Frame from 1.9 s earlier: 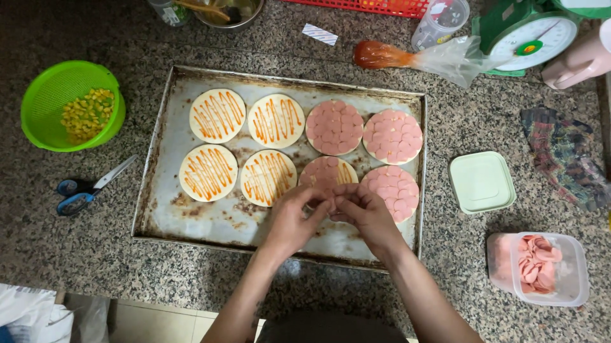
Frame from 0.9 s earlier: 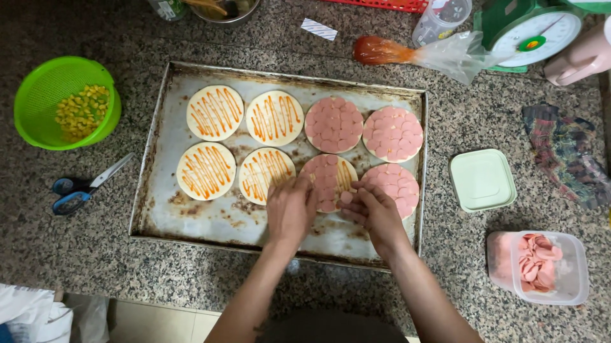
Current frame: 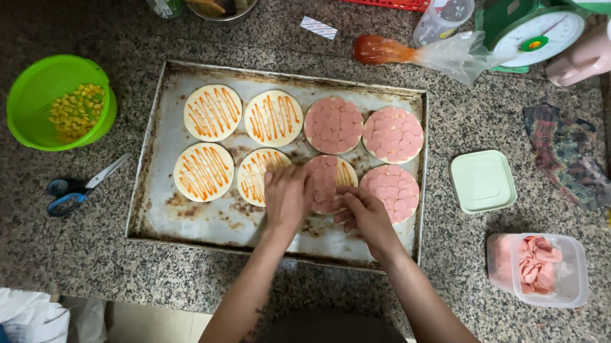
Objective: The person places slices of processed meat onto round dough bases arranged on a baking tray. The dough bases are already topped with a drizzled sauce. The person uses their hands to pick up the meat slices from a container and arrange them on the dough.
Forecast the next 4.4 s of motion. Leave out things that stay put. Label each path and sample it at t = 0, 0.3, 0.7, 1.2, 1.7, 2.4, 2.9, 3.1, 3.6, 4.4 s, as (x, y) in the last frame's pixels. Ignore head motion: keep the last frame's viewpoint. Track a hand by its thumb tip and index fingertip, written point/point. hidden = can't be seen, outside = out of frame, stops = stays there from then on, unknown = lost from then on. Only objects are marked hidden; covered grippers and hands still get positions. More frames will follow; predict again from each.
small stack of pink meat slices: hidden hidden hidden hidden hidden (530, 262) (408, 241) (381, 232) (358, 216) (355, 207)
left hand: (313, 180)/(310, 178) (311, 180)/(306, 178) (305, 180)/(298, 184) (372, 225)/(367, 223) (435, 270)/(429, 268) (487, 287)/(488, 277) (407, 252)/(409, 244) (378, 237)/(380, 230) (352, 213)/(356, 212) (317, 196)/(316, 198)
right hand: (345, 196)/(336, 191) (345, 197)/(336, 192) (361, 194)/(350, 191) (547, 246)/(545, 238) (538, 263)/(520, 249) (542, 265)/(532, 256) (408, 230)/(391, 225) (381, 219)/(367, 220) (350, 200)/(350, 208) (363, 196)/(354, 200)

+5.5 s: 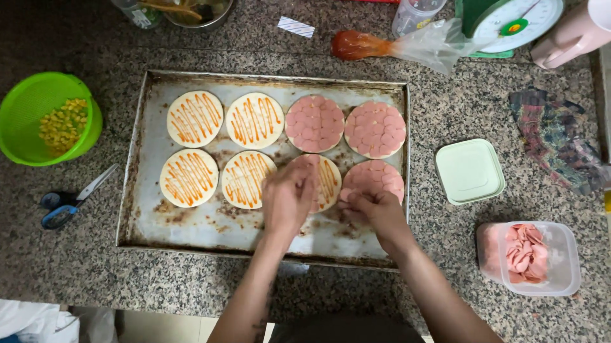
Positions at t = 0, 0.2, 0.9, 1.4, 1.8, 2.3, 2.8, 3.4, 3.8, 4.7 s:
small stack of pink meat slices: (347, 195) (354, 189) (355, 187) (349, 189) (359, 190) (362, 187) (357, 187) (349, 195) hidden hidden
left hand: (317, 176)/(313, 176) (327, 168)/(325, 169) (325, 161)/(316, 165) (347, 189)/(344, 185) (336, 166)/(332, 166) (333, 172)/(326, 175) (333, 173)/(327, 174) (339, 200)/(348, 192) (327, 184)/(324, 187) (334, 183)/(325, 187)
right hand: (346, 196)/(345, 192) (355, 190)/(355, 190) (356, 185)/(356, 186) (352, 187)/(351, 188) (360, 189)/(355, 185) (363, 186)/(360, 183) (357, 186)/(357, 186) (349, 193)/(346, 196) (363, 184)/(357, 194) (362, 187)/(357, 195)

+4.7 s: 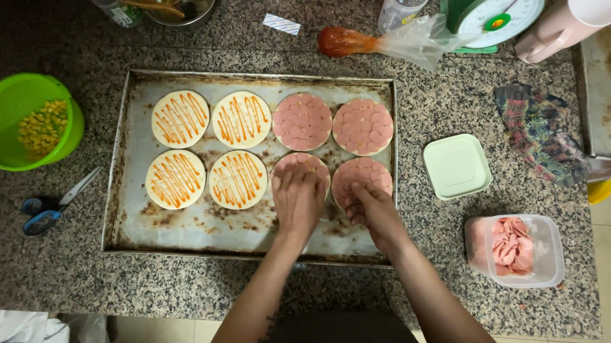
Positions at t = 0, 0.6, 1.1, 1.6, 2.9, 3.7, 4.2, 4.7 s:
small stack of pink meat slices: hidden hidden hidden (514, 226) (354, 204) (362, 200) (359, 200) (337, 211)
left hand: (323, 182)/(314, 186) (349, 193)/(342, 196) (393, 217)/(383, 219) (381, 216)/(376, 219) (351, 205)/(349, 201) (324, 204)/(321, 203) (319, 197)/(312, 200) (337, 206)/(333, 204)
right hand: (351, 185)/(347, 193) (498, 199)/(489, 199) (480, 238)/(484, 229) (508, 230)/(518, 208) (358, 195)/(352, 189) (361, 199)/(360, 189) (359, 202)/(357, 192) (340, 204)/(335, 204)

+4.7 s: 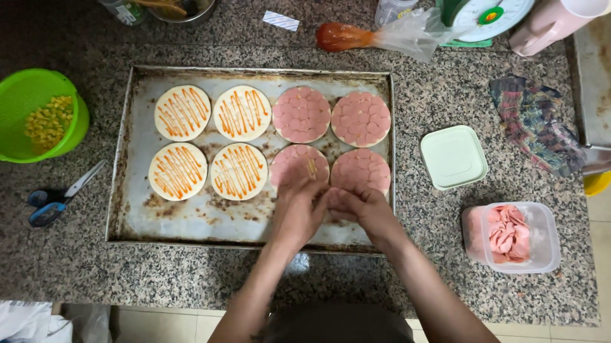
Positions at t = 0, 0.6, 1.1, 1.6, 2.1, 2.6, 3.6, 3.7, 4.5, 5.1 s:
small stack of pink meat slices: (335, 198) (347, 194) (343, 193) (337, 197) (335, 197) (345, 187) (342, 183) (341, 182) (338, 191) (332, 192)
left hand: (334, 193)/(330, 191) (312, 191)/(311, 192) (308, 189)/(302, 190) (333, 193)/(334, 188) (331, 194)/(328, 196) (309, 181)/(306, 180) (308, 159)/(304, 158) (319, 159)/(313, 159) (334, 185)/(342, 178) (324, 184)/(327, 178)
right hand: (337, 192)/(333, 192) (348, 192)/(345, 188) (344, 194)/(345, 189) (340, 188)/(334, 191) (333, 183)/(331, 192) (348, 176)/(345, 184) (345, 181)/(343, 178) (345, 179)/(342, 175) (337, 194)/(334, 166) (334, 189)/(328, 184)

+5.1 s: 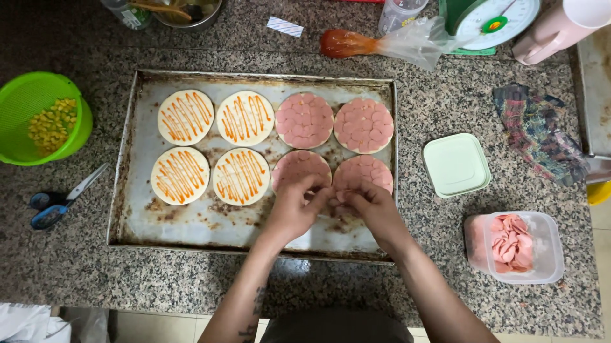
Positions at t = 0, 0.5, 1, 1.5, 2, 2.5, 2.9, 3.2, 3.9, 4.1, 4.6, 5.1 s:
left hand: (330, 190)/(332, 184) (330, 190)/(329, 181) (334, 191)/(330, 192) (324, 180)/(320, 182) (316, 173)/(309, 178) (315, 174)/(307, 176) (336, 190)/(332, 183) (333, 199)/(332, 197) (318, 184)/(315, 182) (318, 183)/(312, 186) (338, 193)/(330, 188) (305, 188)/(302, 189)
right hand: (339, 194)/(334, 190) (331, 194)/(332, 195) (330, 196)/(330, 194) (343, 195)/(343, 187) (346, 194)/(346, 184) (348, 191)/(346, 182) (339, 192)/(338, 189) (341, 188)/(336, 188) (346, 190)/(348, 186) (347, 191)/(348, 187) (344, 189)/(343, 188) (346, 191)/(343, 189)

